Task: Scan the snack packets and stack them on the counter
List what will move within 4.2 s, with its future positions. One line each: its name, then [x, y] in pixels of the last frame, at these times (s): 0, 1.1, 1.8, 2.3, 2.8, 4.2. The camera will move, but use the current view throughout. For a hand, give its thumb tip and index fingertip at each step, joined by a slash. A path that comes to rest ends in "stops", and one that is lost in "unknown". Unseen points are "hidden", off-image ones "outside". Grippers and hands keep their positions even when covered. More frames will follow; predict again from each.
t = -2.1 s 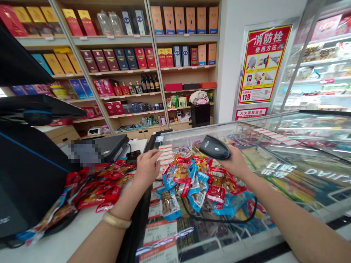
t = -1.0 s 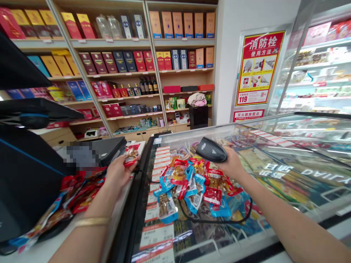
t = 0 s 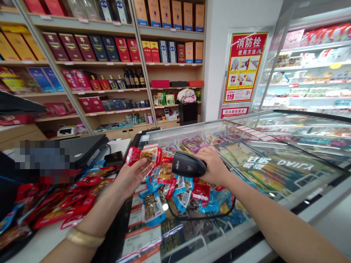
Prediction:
black handheld barcode scanner: [189, 165] [197, 153] [198, 151] [197, 152] [196, 153] [194, 159]
red snack packet: hidden hidden hidden [115, 166] [114, 153] [151, 157]
left hand: [147, 160]/[144, 157] [117, 167]/[110, 162] [109, 165]/[106, 158] [110, 171]/[111, 169] [111, 155]/[107, 154] [151, 163]/[146, 164]
right hand: [194, 172]/[191, 165] [197, 161]/[196, 152] [197, 160]/[198, 153] [197, 160]/[196, 151] [198, 160]/[197, 154] [195, 167]/[195, 158]

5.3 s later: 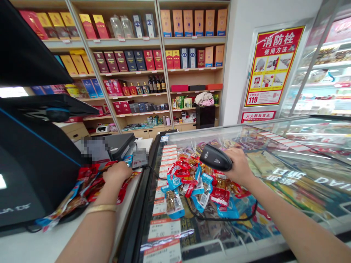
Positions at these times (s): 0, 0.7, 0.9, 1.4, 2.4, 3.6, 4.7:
black handheld barcode scanner: [216, 158] [216, 158] [215, 160] [215, 162] [210, 165] [215, 161] [209, 165]
blue snack packet: [126, 161] [143, 147] [157, 149] [146, 153] [169, 163] [163, 171] [163, 171]
left hand: [132, 167]/[128, 168] [142, 147]/[140, 146] [157, 152]/[153, 148] [152, 155]/[150, 148] [173, 159]/[174, 158] [128, 159]/[125, 162] [164, 154]/[162, 155]
right hand: [218, 165]/[216, 158] [215, 166]/[215, 158] [215, 166]/[215, 158] [214, 167]/[215, 159] [213, 172]/[210, 163] [215, 168]/[214, 160] [213, 171]/[211, 164]

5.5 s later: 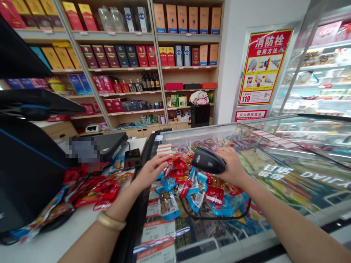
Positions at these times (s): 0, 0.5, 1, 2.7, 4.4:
red snack packet: [167, 164] [160, 171] [160, 171] hidden hidden
red snack packet: [121, 178] [121, 169] [121, 161] hidden hidden
red snack packet: hidden hidden hidden [110, 183] [128, 155]

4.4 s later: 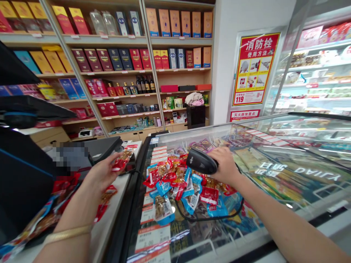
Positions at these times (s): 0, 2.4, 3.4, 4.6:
blue snack packet: [109, 169] [109, 169] [114, 156] [162, 150]
left hand: [122, 157]/[123, 154] [120, 176]/[118, 174] [110, 158]/[105, 159] [158, 159]/[149, 161]

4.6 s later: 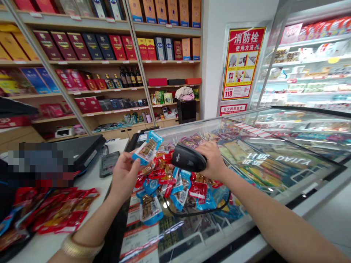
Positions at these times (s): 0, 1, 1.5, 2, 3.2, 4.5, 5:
black handheld barcode scanner: [189, 159] [191, 152] [191, 153] [190, 154] [186, 166] [190, 158] [191, 155]
blue snack packet: [147, 148] [173, 165] stops
red snack packet: [82, 199] [84, 200] [86, 194] [90, 175] [155, 155] hidden hidden
left hand: [143, 158]/[134, 161] [87, 208]/[87, 197] [94, 194]/[90, 187] [80, 177]/[88, 173] [146, 153]/[152, 148] [110, 185]/[97, 188] [112, 182]/[103, 181]
right hand: [191, 166]/[190, 157] [196, 159]/[193, 152] [196, 159]/[193, 153] [195, 160]/[192, 154] [193, 170]/[188, 162] [194, 163]/[192, 156] [195, 161]/[194, 153]

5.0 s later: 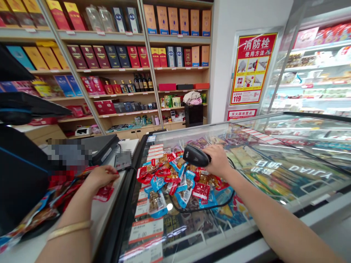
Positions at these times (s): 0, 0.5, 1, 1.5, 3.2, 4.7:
black handheld barcode scanner: [196, 156] [196, 155] [192, 160] [202, 144] [201, 149] [195, 156]
red snack packet: [105, 190] [135, 153] [154, 153] [163, 162] hidden hidden
blue snack packet: [25, 225] [25, 225] hidden hidden hidden [169, 159]
left hand: [124, 176]/[116, 175] [138, 154]/[131, 143] [156, 160]/[151, 148] [164, 164]/[158, 152] unknown
right hand: [199, 162]/[199, 155] [195, 164]/[197, 156] [193, 170]/[194, 164] [201, 154]/[205, 152] [202, 157]/[203, 151] [199, 163]/[197, 156]

